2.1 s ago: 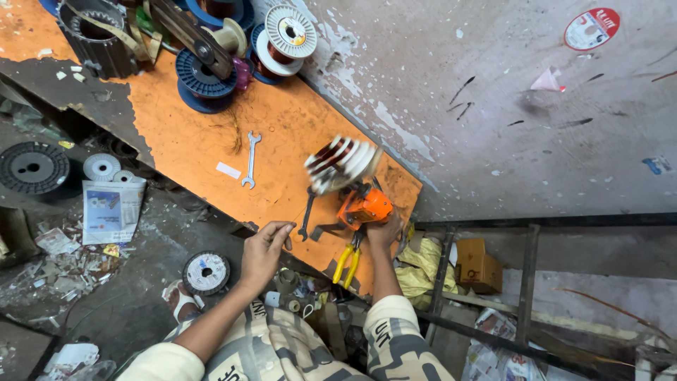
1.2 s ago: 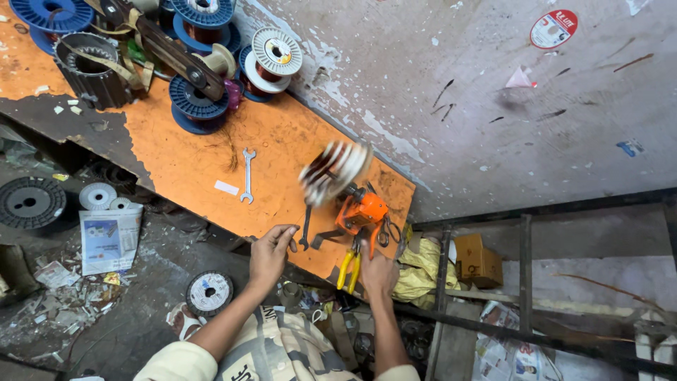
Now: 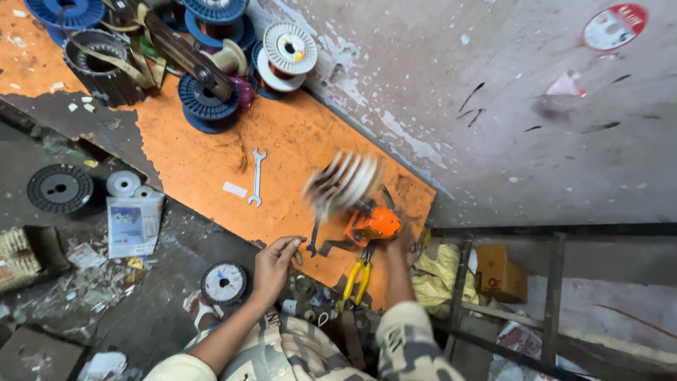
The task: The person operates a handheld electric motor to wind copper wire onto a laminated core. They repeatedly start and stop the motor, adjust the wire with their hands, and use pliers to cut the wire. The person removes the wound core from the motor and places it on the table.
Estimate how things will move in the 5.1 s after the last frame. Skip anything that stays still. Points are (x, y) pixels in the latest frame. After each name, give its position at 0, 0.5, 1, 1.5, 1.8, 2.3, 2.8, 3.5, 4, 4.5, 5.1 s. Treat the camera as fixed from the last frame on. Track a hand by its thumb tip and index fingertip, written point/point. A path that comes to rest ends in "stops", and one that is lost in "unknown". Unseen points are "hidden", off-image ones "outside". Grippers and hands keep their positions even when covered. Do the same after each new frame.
right hand: (383, 209)/(396, 200) (434, 235)/(423, 256) (405, 184)/(404, 199) (424, 236)/(415, 259) (442, 179)/(436, 201) (394, 245)/(386, 272) (430, 174)/(423, 198) (451, 203)/(438, 223) (382, 226)/(384, 229) (449, 197)/(438, 217) (385, 240)/(383, 255)

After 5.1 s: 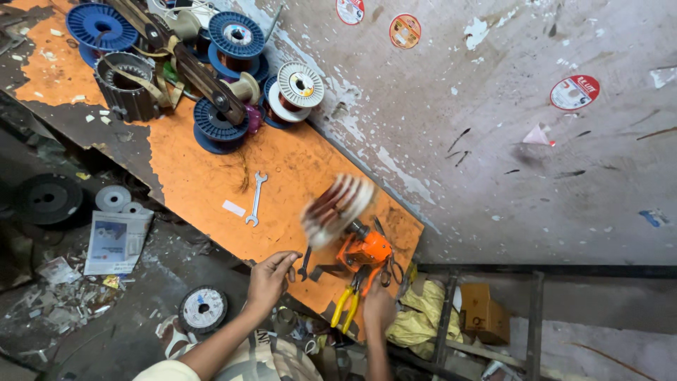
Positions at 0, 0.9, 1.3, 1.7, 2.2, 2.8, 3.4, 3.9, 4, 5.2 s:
left hand: (297, 254)/(303, 254) (293, 257)/(300, 257) (298, 254)/(306, 255) (297, 254)/(305, 257) (296, 251)/(304, 253) (297, 249)/(305, 250) (297, 249)/(305, 250) (305, 246)/(312, 250) (309, 242)/(316, 247) (307, 235)/(309, 231)
right hand: (375, 271)/(372, 286) (371, 246)/(369, 275) (430, 257)/(421, 279) (417, 212)/(415, 233) (381, 275)/(374, 301) (438, 227)/(430, 242) (377, 227)/(379, 230) (369, 242)/(383, 238) (371, 242)/(385, 239) (349, 201)/(344, 191)

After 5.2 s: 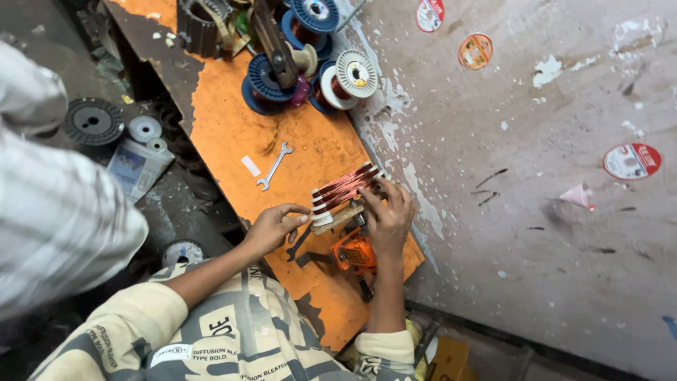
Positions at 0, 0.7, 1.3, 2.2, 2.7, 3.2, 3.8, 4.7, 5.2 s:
white stepped coil former with copper windings: (346, 197) (342, 195) (340, 199) (340, 210) (335, 210) (338, 198) (341, 204) (356, 189) (359, 191)
left hand: (311, 216)/(314, 214) (303, 213)/(308, 215) (304, 222)/(306, 226) (276, 239)/(276, 237) (282, 169)/(281, 166) (279, 166)/(281, 157) (292, 112)/(292, 115) (324, 233)/(328, 228) (347, 205)/(342, 199)
right hand: (362, 200)/(361, 187) (358, 195)/(354, 183) (356, 204)/(352, 191) (352, 221)/(350, 209) (352, 220)/(348, 210) (349, 193)/(358, 182) (355, 211)/(353, 201) (323, 232)/(343, 213) (393, 223)/(397, 210)

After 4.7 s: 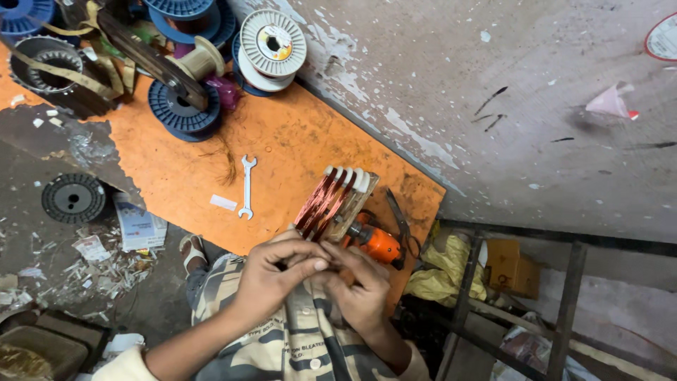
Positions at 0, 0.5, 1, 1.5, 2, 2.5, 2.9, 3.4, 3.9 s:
white stepped coil former with copper windings: (332, 206) (336, 207) (333, 202) (338, 199) (320, 216) (320, 216) (320, 216) (334, 201) (332, 202)
left hand: (321, 268)/(322, 258) (333, 220)/(324, 214) (338, 221)/(330, 213) (339, 219)/(332, 209) (368, 363)/(378, 338) (305, 334)/(337, 300) (330, 283)/(369, 246) (343, 237)/(332, 234) (336, 237)/(326, 231)
right hand: (318, 272)/(328, 245) (390, 216)/(388, 204) (370, 195)/(365, 172) (385, 183)/(383, 158) (410, 188)/(408, 168) (411, 186)/(407, 175) (400, 201)/(393, 188) (378, 223)/(376, 208) (378, 182)/(361, 173)

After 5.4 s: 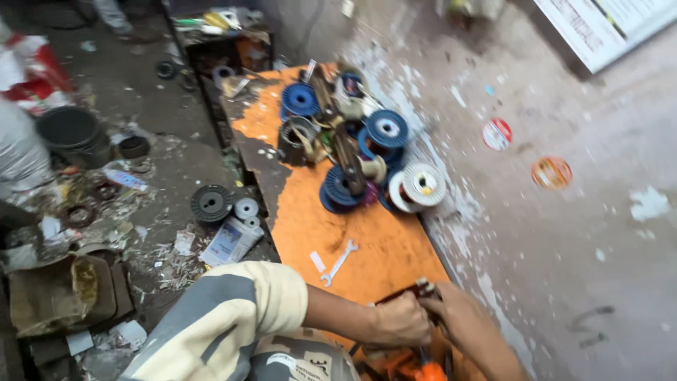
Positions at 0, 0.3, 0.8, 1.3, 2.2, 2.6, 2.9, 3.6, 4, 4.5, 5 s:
white stepped coil former with copper windings: (407, 298) (411, 297) (413, 316) (406, 326) (407, 323) (402, 326) (402, 320) (409, 316) (409, 324) (415, 327) (407, 327)
left hand: (415, 331)/(407, 323) (417, 328)/(414, 320) (415, 320)/(425, 312) (412, 297)/(414, 291) (405, 334)/(411, 316) (396, 334)/(403, 315) (391, 331)/(410, 321) (390, 326)/(400, 310) (401, 313)/(418, 300) (406, 328)/(423, 329) (375, 328)/(401, 327)
right hand: (429, 310)/(419, 301) (444, 317)/(424, 299) (435, 321)/(432, 307) (426, 323)/(424, 314) (422, 317)/(423, 308) (415, 325)/(411, 314) (412, 319)/(406, 308) (428, 318)/(429, 303) (414, 343)/(418, 336) (393, 337)/(401, 334) (419, 348)/(430, 342)

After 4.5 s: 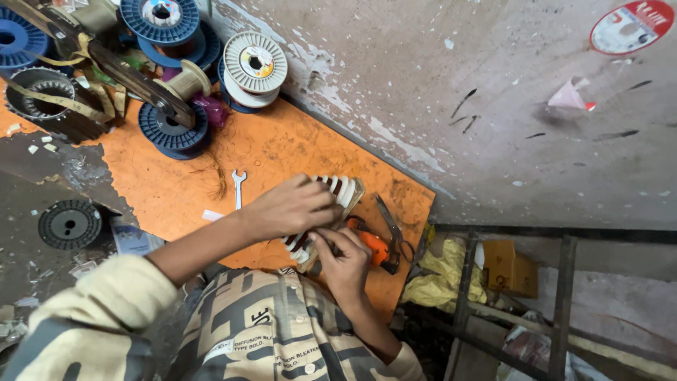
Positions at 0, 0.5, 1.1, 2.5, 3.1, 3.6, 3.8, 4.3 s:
left hand: (320, 223)/(335, 213) (296, 241)/(315, 225) (318, 212)/(331, 201) (314, 223)/(322, 212) (304, 204)/(301, 191) (329, 221)/(319, 196) (327, 221)/(323, 204) (260, 215)/(272, 211)
right hand: (315, 236)/(321, 229) (341, 228)/(347, 217) (322, 228)/(325, 221) (335, 205)/(340, 192) (383, 239)/(376, 234) (396, 257)/(390, 260) (398, 253)/(391, 254) (420, 233)/(412, 231)

